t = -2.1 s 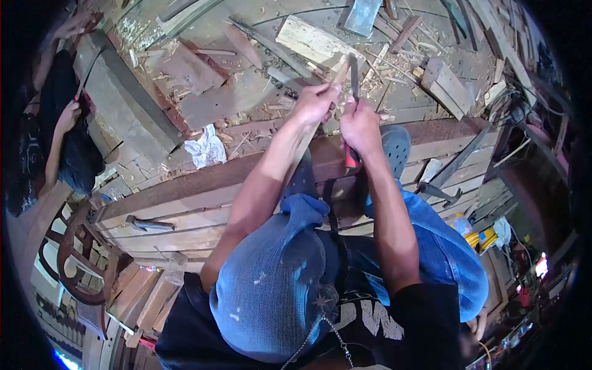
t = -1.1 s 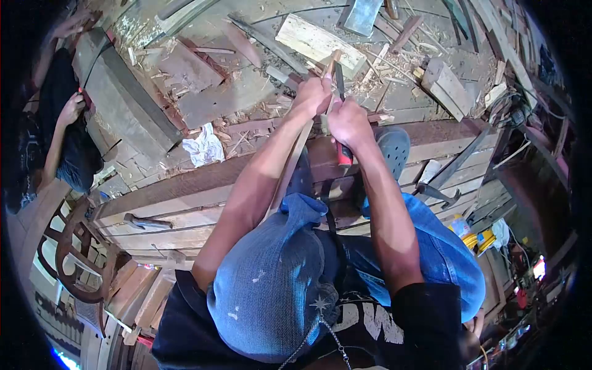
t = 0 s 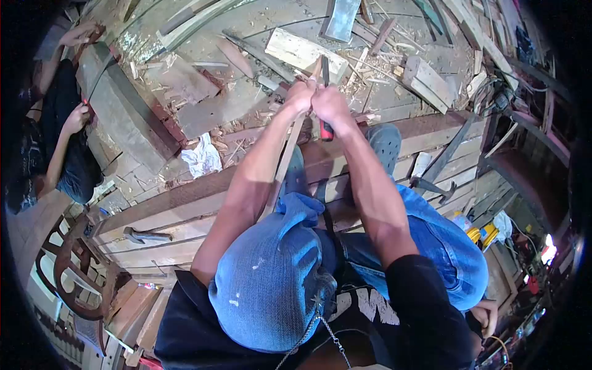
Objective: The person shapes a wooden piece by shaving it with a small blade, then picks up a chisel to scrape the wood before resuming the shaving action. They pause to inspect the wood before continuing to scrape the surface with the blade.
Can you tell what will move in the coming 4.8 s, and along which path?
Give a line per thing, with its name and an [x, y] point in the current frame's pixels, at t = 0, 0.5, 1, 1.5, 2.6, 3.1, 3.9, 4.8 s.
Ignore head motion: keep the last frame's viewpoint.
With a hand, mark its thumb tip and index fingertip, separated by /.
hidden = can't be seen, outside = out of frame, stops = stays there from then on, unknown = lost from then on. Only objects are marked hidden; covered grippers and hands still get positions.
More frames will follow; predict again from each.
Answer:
red-handled blade: [326, 99] [329, 117] [326, 113] [329, 109] [329, 110] [326, 101] [328, 113] [329, 116]
right hand: [318, 88]/[319, 103] [325, 106]/[332, 112] [321, 102]/[324, 113] [323, 96]/[324, 114] [324, 97]/[328, 109] [315, 93]/[318, 113] [323, 100]/[327, 113] [323, 105]/[328, 117]

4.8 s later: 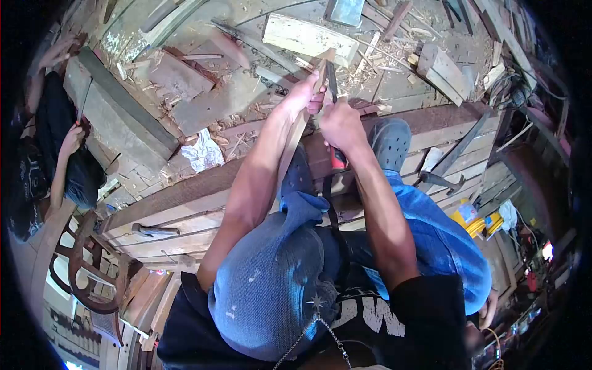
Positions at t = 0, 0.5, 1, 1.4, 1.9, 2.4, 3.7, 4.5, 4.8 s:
long thin wooden stick: [297, 129] [302, 129] [298, 120] [301, 118] [301, 120] [299, 124] [303, 125] stops
red-handled blade: [335, 115] [333, 99] [344, 99] [335, 103] [329, 99] [328, 100] [335, 99] [340, 105] [339, 90]
left hand: [318, 72]/[323, 93] [317, 73]/[328, 90] [315, 60]/[322, 79] [314, 60]/[323, 80] [315, 60]/[323, 80] [318, 61]/[323, 80] [322, 68]/[325, 89] stops
right hand: [329, 103]/[334, 114] [325, 89]/[328, 100] [338, 88]/[345, 96] [328, 87]/[337, 99] [317, 92]/[328, 98] [316, 87]/[324, 96] [328, 83]/[339, 92] [333, 91]/[338, 103] [328, 77]/[334, 93]

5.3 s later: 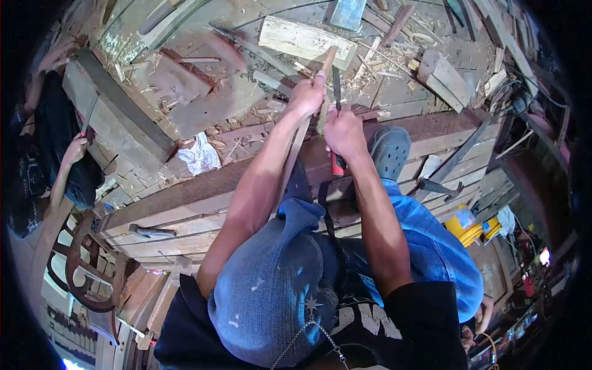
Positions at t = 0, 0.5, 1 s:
right hand: [335, 107]/[340, 117] [336, 100]/[339, 114] [326, 99]/[333, 111]

